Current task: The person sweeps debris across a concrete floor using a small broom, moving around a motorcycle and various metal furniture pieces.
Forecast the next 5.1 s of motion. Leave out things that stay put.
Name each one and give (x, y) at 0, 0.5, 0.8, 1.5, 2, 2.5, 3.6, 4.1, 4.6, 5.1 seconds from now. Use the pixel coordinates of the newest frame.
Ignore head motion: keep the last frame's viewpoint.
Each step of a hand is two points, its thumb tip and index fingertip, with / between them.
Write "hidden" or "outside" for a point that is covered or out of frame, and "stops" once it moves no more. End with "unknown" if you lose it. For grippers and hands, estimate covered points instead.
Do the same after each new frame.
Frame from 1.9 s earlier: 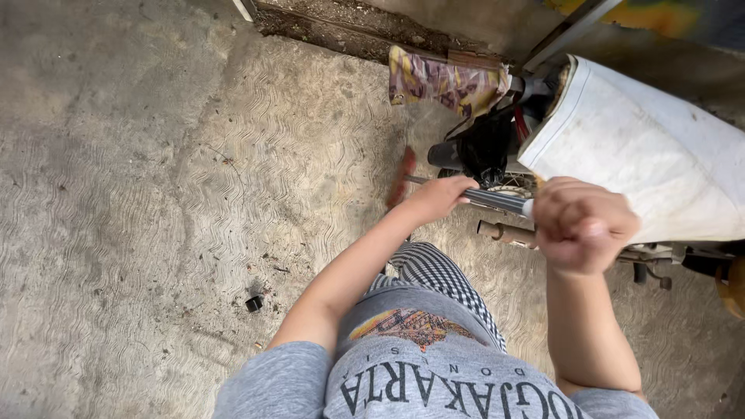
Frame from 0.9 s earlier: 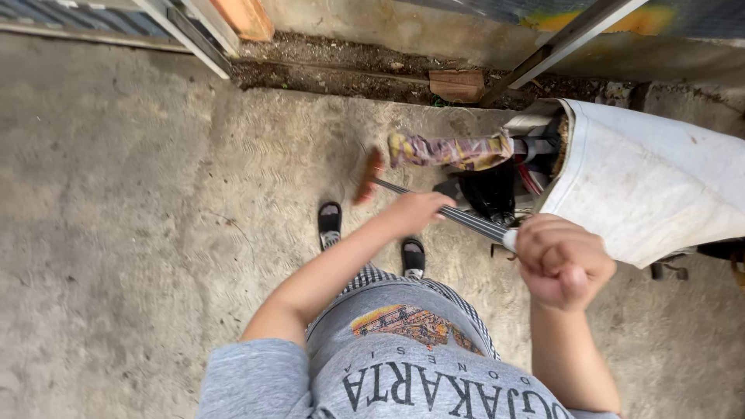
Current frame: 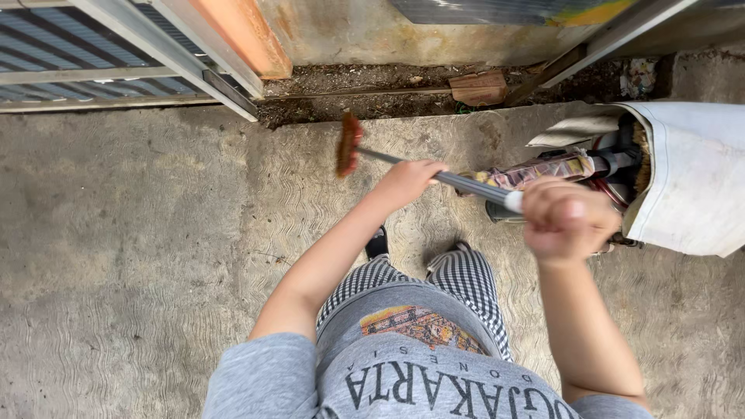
small broom with orange head and grey handle: (435, 175) (444, 149) (384, 132) (501, 99) (389, 110) (464, 105) (340, 153) (272, 181) (333, 296) (189, 202)
left hand: (438, 178)/(445, 177) (450, 162)/(451, 160) (391, 139)/(397, 143) (501, 124)/(500, 129) (394, 122)/(397, 126) (468, 121)/(466, 123) (356, 161)/(364, 151) (300, 178)/(294, 172) (355, 279)/(350, 275) (217, 183)/(206, 183)
right hand: (577, 198)/(565, 230) (505, 154)/(506, 171) (478, 120)/(480, 145) (597, 69)/(588, 99) (474, 86)/(479, 113) (560, 47)/(556, 79) (387, 116)/(403, 138) (315, 84)/(337, 113) (256, 261)/(294, 245) outside/(103, 76)

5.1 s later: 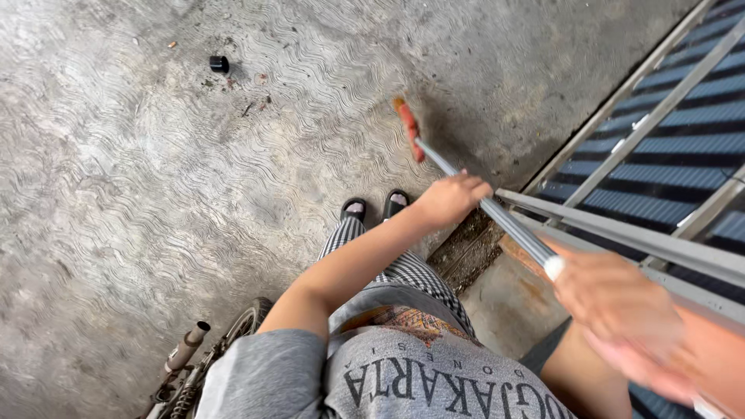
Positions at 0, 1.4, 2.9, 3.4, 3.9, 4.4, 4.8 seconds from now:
small broom with orange head and grey handle: (483, 201) (289, 197) (282, 165) (222, 207) (238, 149) (231, 107) (219, 161)
left hand: (476, 197)/(484, 190) (300, 198)/(303, 186) (325, 168)/(327, 159) (262, 204)/(262, 193) (277, 156)/(279, 147) (288, 123)/(282, 111) (245, 166)/(246, 165)
right hand: (719, 391)/(619, 332) (379, 170)/(388, 200) (260, 203)/(286, 217) (252, 208)/(272, 216) (221, 138)/(253, 161) (249, 26)/(302, 55) (239, 128)/(256, 138)

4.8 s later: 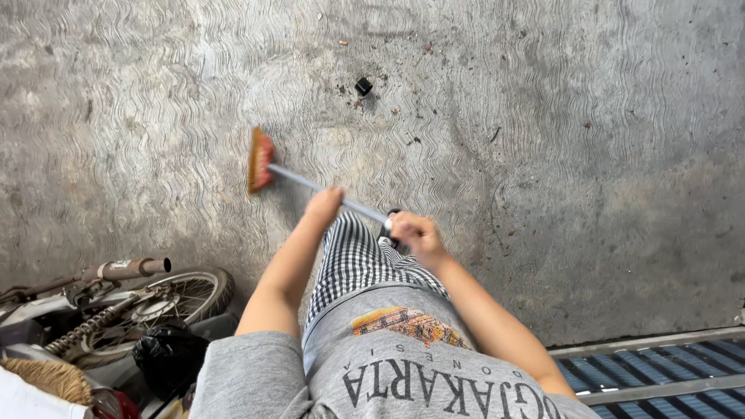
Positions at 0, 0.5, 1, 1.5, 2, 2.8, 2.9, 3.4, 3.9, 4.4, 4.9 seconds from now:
small broom with orange head and grey handle: (339, 199) (477, 177) (285, 139) (387, 97) (236, 108) (385, 95) (359, 90) (305, 71) (474, 22) (300, 16) outside
small black cylindrical cap: (363, 86) (363, 86) (363, 86) (384, 55) (405, 25) (405, 25) (405, 25) (405, 25) (405, 25) (405, 25) outside
left hand: (339, 199)/(340, 197) (475, 190)/(485, 178) (295, 153)/(296, 150) (407, 138)/(414, 124) (271, 132)/(265, 130) (406, 141)/(408, 128) (384, 136)/(382, 123) (335, 104)/(325, 98) (479, 86)/(483, 72) (321, 65)/(317, 55) (448, 54)/(455, 42)
right hand: (399, 227)/(400, 237) (579, 248)/(571, 272) (351, 147)/(349, 172) (442, 105)/(426, 140) (328, 83)/(310, 131) (528, 199)/(463, 185) (541, 151)/(477, 159) (384, 38)/(375, 89) (646, 1)/(568, 50) outside/(374, 20) outside

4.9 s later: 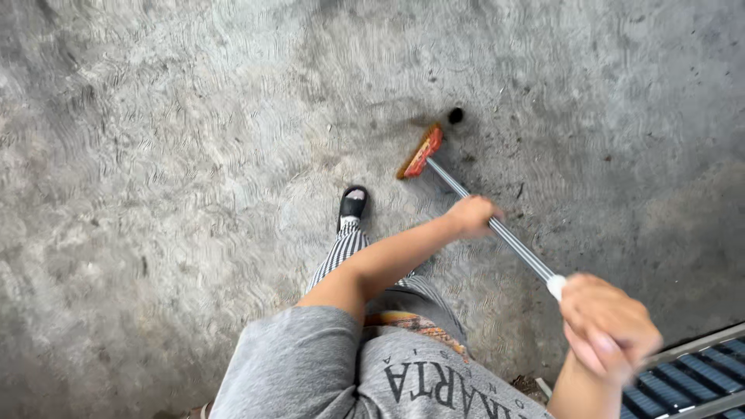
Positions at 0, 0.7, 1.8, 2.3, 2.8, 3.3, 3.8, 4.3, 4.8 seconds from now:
small broom with orange head and grey handle: (491, 221) (344, 178) (418, 146) (474, 141) (493, 133) (513, 95) (460, 33) (534, 42) outside
small black cylindrical cap: (455, 115) (585, 91) stops
left hand: (495, 234)/(499, 220) (366, 190)/(359, 186) (429, 172)/(420, 167) (474, 174)/(471, 163) (492, 168)/(497, 157) (484, 148)/(489, 132) (447, 88)/(439, 78) (491, 124)/(492, 112) (398, 48)/(404, 49)
right hand: (578, 333)/(584, 332) (408, 217)/(412, 231) (493, 179)/(488, 194) (617, 228)/(617, 214) (600, 161)/(598, 174) (680, 166)/(636, 193) (519, 45)/(520, 68) outside/(614, 61) (472, 23)/(462, 53)

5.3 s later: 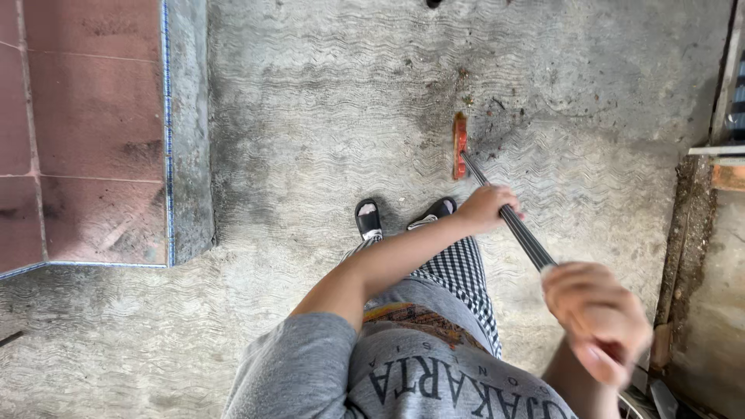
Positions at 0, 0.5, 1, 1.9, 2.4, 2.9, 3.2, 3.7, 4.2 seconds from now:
small broom with orange head and grey handle: (504, 211) (343, 188) (484, 111) (436, 96) (534, 35) (338, 21) outside outside outside
left hand: (518, 219)/(507, 214) (359, 192)/(350, 177) (503, 133)/(499, 123) (445, 122)/(434, 125) (539, 81)/(513, 87) (368, 60)/(351, 63) (474, 23)/(460, 28) (340, 11)/(337, 7) outside
right hand: (584, 342)/(592, 339) (426, 201)/(433, 211) (585, 130)/(601, 138) (554, 65)/(536, 101) (701, 19)/(674, 54) outside/(421, 26) outside outside outside

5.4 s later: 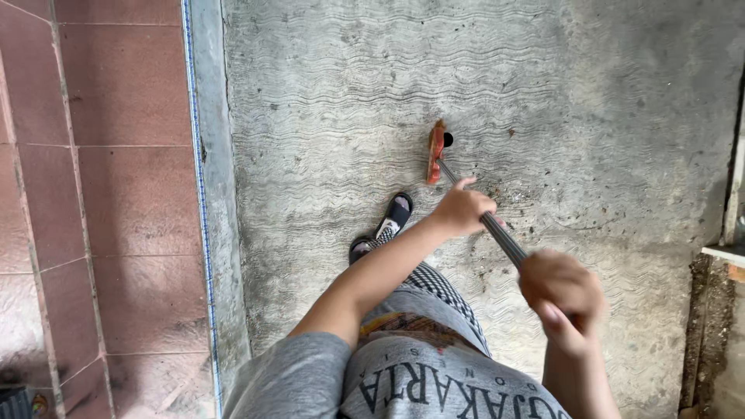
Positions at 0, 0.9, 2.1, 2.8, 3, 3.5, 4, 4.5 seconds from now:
small broom with orange head and grey handle: (483, 215) (447, 155) (391, 59) (305, 48) (390, 8) outside outside outside
left hand: (501, 225)/(480, 220) (466, 169)/(459, 170) (421, 106)/(420, 102) (327, 72)/(328, 77) (403, 49)/(405, 53) (387, 24)/(393, 32) (421, 23)/(430, 21) outside
right hand: (547, 314)/(552, 321) (490, 193)/(510, 206) (366, 48)/(389, 83) (369, 14)/(385, 55) outside/(440, 5) outside outside outside

